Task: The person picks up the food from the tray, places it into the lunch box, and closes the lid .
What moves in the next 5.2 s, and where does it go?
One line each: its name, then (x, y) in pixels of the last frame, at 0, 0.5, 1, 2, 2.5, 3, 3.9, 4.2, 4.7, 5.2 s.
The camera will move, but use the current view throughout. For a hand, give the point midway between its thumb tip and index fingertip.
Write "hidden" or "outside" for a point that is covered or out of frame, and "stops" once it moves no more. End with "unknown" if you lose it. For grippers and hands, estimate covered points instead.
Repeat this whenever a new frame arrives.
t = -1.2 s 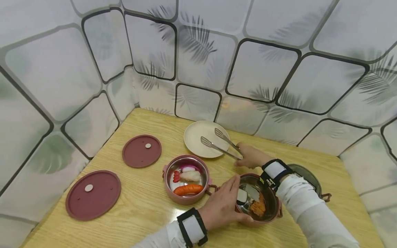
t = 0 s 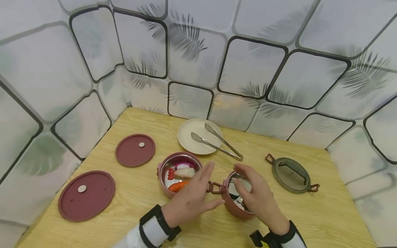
maroon round lid with white valve: (87, 195) (87, 195) (90, 192) (106, 176) (151, 162) (187, 169) stops
left hand: (218, 180) (140, 161) (109, 177) (120, 168) (162, 160) (196, 171) (200, 173) (200, 173) (203, 172) (204, 170)
right hand: (233, 172) (205, 172) (196, 175) (197, 177) (196, 176) (198, 178) (199, 178) (198, 178) stops

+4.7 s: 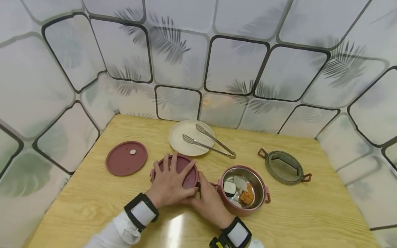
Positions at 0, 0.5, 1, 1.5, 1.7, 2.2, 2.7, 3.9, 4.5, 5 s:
maroon round lid with white valve: (177, 173) (177, 174) (176, 175) (176, 175) (175, 176) (174, 176) (173, 178) stops
left hand: (195, 173) (196, 171) (195, 171) (191, 176) (183, 174) (176, 178) (179, 180) (180, 180) stops
right hand: (187, 183) (189, 183) (188, 183) (192, 183) (191, 181) (180, 165) (174, 167) stops

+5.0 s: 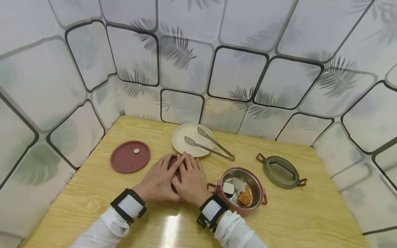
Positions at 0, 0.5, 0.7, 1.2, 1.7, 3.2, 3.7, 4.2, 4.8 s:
maroon round lid with white valve: (130, 156) (130, 156) (130, 156) (133, 155) (133, 155) (181, 151) (221, 173) (241, 186) (242, 186)
left hand: (185, 176) (181, 174) (164, 161) (133, 154) (136, 155) (182, 152) (225, 176) (245, 188) (247, 189)
right hand: (176, 163) (177, 164) (177, 164) (178, 165) (178, 165) (207, 155) (232, 160) (249, 171) (250, 172)

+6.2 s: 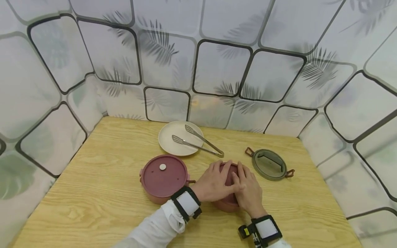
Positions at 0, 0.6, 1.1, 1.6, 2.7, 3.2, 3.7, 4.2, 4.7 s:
left hand: (236, 173) (234, 172) (239, 178) (239, 187) (239, 180) unknown
right hand: (236, 168) (243, 166) (242, 168) (238, 168) (238, 169) (238, 170) (238, 170) (240, 173) (241, 190)

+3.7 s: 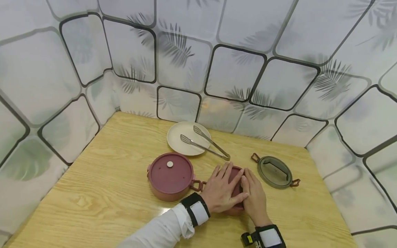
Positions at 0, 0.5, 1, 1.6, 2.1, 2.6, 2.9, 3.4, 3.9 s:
maroon round lid with white valve: (236, 187) (237, 187) (238, 188) (240, 178) (207, 168) (176, 167) (173, 162) stops
pink steel-lined lunch box bowl: (235, 201) (235, 201) (237, 199) (239, 191) (206, 181) (175, 180) (172, 177) (171, 180) (173, 181)
left hand: (243, 182) (242, 186) (231, 186) (231, 176) (199, 168) (168, 168) (161, 164) (161, 168) (161, 175)
right hand: (244, 173) (247, 177) (247, 193) (249, 184) (216, 174) (188, 171) (183, 166) (188, 164) (187, 174)

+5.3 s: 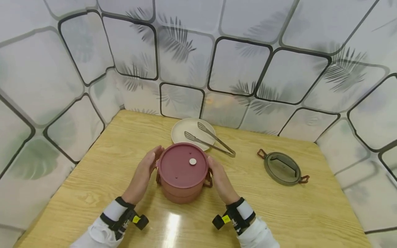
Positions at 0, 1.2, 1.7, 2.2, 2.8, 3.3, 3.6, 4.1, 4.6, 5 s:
left hand: (158, 150) (165, 151) (158, 157) (163, 158) (166, 156) (168, 157) (167, 155) (172, 146) stops
right hand: (205, 156) (200, 157) (220, 165) (212, 163) (204, 156) (203, 156) (202, 156) (201, 155) (216, 158) (261, 155)

